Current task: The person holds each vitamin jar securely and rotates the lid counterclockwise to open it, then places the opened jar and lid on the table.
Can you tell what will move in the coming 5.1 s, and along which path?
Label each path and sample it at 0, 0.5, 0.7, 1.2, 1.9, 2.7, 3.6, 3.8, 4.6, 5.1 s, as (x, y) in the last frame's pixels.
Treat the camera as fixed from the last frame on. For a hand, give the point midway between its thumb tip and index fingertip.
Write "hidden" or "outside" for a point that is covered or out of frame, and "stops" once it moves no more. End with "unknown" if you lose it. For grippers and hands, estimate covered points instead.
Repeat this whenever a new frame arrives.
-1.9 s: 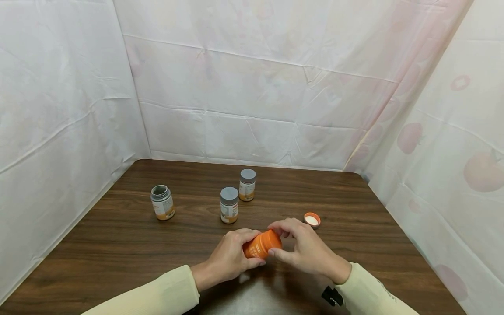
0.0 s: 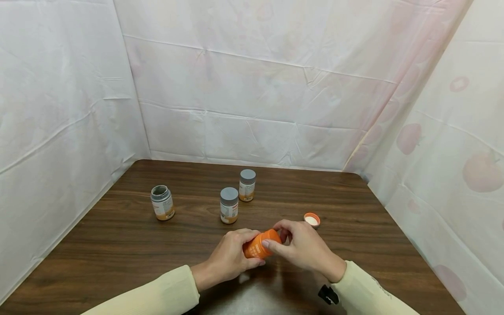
orange vitamin jar: (256, 247) (256, 247) (256, 247) (256, 246) (256, 244) (256, 241) (255, 241) (255, 241) (252, 240) (248, 239)
orange jar lid: (272, 239) (272, 239) (272, 239) (274, 239) (280, 237) (284, 236) (289, 238) (290, 238) (293, 239) (299, 236)
left hand: (264, 252) (264, 253) (264, 253) (263, 252) (261, 249) (260, 247) (259, 247) (259, 246) (255, 244) (251, 243)
right hand: (267, 241) (265, 243) (265, 244) (268, 244) (274, 242) (279, 242) (286, 241) (287, 242) (293, 244) (300, 241)

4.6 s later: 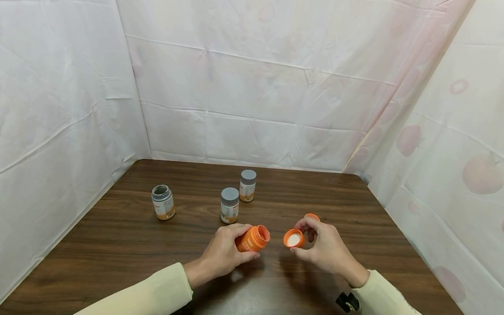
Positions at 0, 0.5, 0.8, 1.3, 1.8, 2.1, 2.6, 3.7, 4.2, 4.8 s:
orange vitamin jar: (253, 240) (249, 239) (246, 237) (242, 237) (238, 236) (237, 236) (234, 235) (229, 234) (221, 230) (208, 224)
orange jar lid: (294, 239) (300, 236) (305, 232) (312, 226) (319, 222) (323, 218) (329, 217) (328, 222) stops
left hand: (256, 244) (252, 243) (249, 243) (245, 242) (242, 241) (241, 241) (238, 241) (232, 237) (223, 234) (210, 228)
right hand: (293, 244) (301, 241) (306, 236) (314, 230) (321, 224) (325, 221) (330, 219) (332, 226) (327, 214) (311, 216)

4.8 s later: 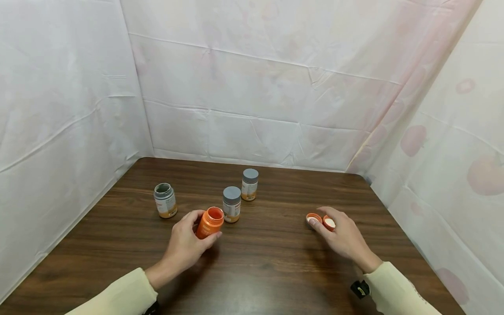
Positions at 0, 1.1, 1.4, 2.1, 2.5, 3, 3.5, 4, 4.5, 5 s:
orange vitamin jar: (210, 223) (181, 215) (172, 212) (164, 215) (166, 216) stops
left hand: (212, 227) (180, 216) (169, 213) (160, 215) (161, 216) (163, 216) (166, 204) (189, 200) (209, 204) (218, 207)
right hand: (313, 216) (295, 233) (294, 235) (293, 236) (294, 235) (295, 236) (295, 235) (294, 235) (292, 236) (291, 239)

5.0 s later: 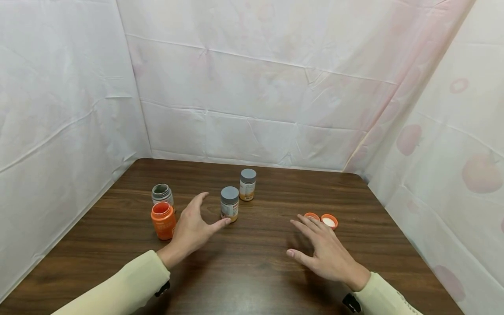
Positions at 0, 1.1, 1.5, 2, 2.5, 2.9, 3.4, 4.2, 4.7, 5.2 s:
gray vitamin jar with white label: (230, 209) (230, 209) (230, 209) (230, 209) (230, 210) (228, 212) (226, 218) (229, 229) (231, 234) (235, 236)
gray jar lid: (230, 193) (230, 193) (230, 193) (230, 193) (230, 194) (229, 195) (230, 201) (236, 213) (239, 219) (246, 226)
left hand: (216, 207) (226, 205) (227, 203) (229, 202) (231, 202) (229, 204) (229, 210) (233, 223) (237, 230) (242, 237)

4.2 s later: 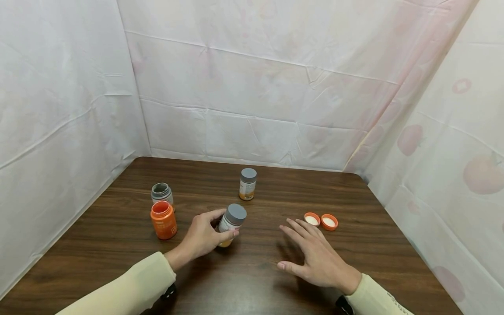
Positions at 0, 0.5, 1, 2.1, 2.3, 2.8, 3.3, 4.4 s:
gray vitamin jar with white label: (229, 229) (232, 234) (236, 236) (244, 245) (246, 246) stops
gray jar lid: (236, 214) (240, 220) (246, 226) (258, 240) (259, 241) stops
left hand: (233, 223) (237, 230) (242, 237) (253, 250) (254, 251) (255, 255) stops
right hand: (278, 247) (277, 247) (276, 246) (269, 244) (267, 244) (261, 244) (257, 246) (256, 247)

